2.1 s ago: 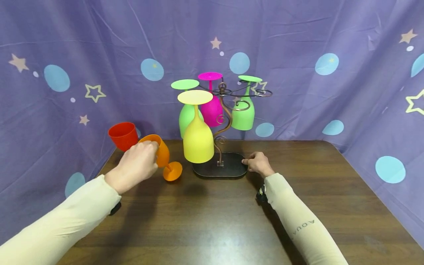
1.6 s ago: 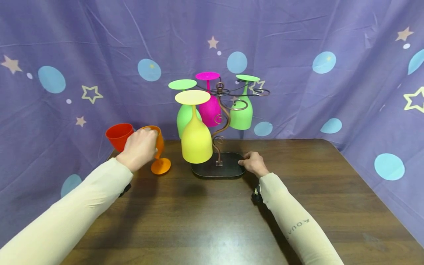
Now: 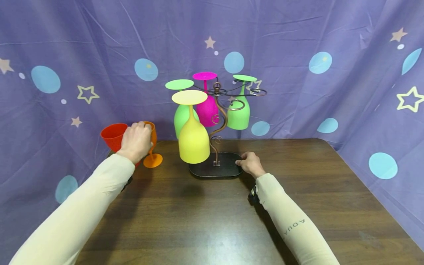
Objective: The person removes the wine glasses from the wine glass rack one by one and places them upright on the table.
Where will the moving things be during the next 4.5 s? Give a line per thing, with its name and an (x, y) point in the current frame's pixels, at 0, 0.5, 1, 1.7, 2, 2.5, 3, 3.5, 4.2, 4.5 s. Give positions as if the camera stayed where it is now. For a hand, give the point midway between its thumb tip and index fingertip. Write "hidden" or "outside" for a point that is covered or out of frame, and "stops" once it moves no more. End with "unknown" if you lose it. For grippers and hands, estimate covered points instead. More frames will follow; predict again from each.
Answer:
orange plastic wine glass: (153, 139) (144, 139) stops
left hand: (144, 137) (158, 141) (173, 157) (187, 164) stops
right hand: (234, 160) (234, 160) (235, 160) (235, 160) (234, 160) (254, 123) (249, 77) (245, 79) (245, 71) (239, 68)

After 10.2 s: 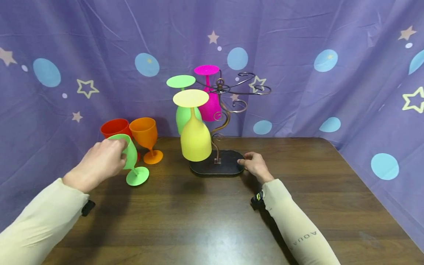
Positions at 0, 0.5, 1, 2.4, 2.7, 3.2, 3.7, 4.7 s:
yellow plastic wine glass: (195, 135) (195, 135) (195, 135) (196, 135) (196, 135) (191, 134) (188, 130) (206, 146)
left hand: (115, 156) (116, 153) (118, 153) (185, 104) (189, 103) (181, 92) (181, 85) (192, 99)

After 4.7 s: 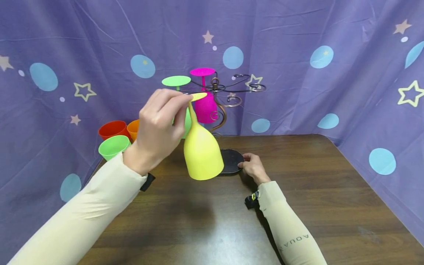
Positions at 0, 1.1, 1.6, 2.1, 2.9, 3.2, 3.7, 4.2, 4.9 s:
yellow plastic wine glass: (201, 146) (193, 171) (203, 176) (212, 177) (228, 161) (249, 144) (278, 123) (294, 123) (301, 130)
left hand: (184, 98) (157, 141) (174, 158) (189, 170) (192, 169) (189, 168) (187, 165) stops
right hand: (236, 160) (236, 151) (226, 176) (216, 194) (232, 173) (251, 153) (278, 129) (294, 125) (301, 128)

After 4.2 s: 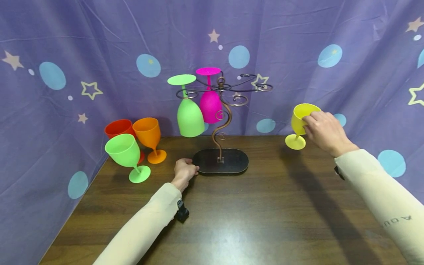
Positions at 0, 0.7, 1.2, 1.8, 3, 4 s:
yellow plastic wine glass: (301, 124) (307, 131) (308, 133) (308, 133) (313, 132) (313, 132)
right hand: (301, 125) (307, 128) (309, 130) (308, 127) (254, 144) (242, 158)

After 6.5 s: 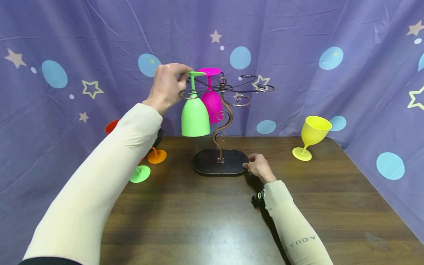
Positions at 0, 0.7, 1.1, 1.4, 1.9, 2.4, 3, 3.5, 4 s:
green plastic wine glass: (195, 111) (185, 119) (170, 123) (168, 134) (191, 161) (205, 171) (215, 176) (237, 164) (275, 133)
left hand: (184, 74) (171, 75) (145, 79) (138, 95) (161, 133) (180, 160) (198, 175) (200, 170) (191, 164)
right hand: (241, 162) (241, 162) (241, 163) (241, 163) (237, 153) (210, 193) (219, 190) (242, 175) (275, 141)

